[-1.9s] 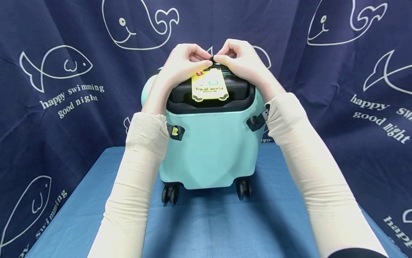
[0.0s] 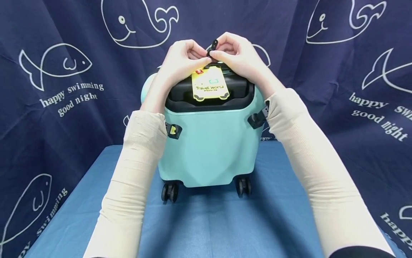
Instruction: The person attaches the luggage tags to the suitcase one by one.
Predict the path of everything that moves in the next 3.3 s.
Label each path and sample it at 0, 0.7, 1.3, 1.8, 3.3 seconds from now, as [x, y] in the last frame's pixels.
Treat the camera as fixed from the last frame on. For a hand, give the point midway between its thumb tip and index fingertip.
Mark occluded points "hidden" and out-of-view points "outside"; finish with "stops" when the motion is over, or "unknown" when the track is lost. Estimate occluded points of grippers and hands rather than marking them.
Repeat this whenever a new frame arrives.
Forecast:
yellow suitcase-shaped luggage tag with black strap: [210, 83] [209, 83] [211, 82] [208, 74] [207, 85]
left hand: [211, 57] [201, 66] [208, 91] [206, 81] [205, 92]
right hand: [217, 52] [215, 51] [213, 49] [210, 47] [210, 58]

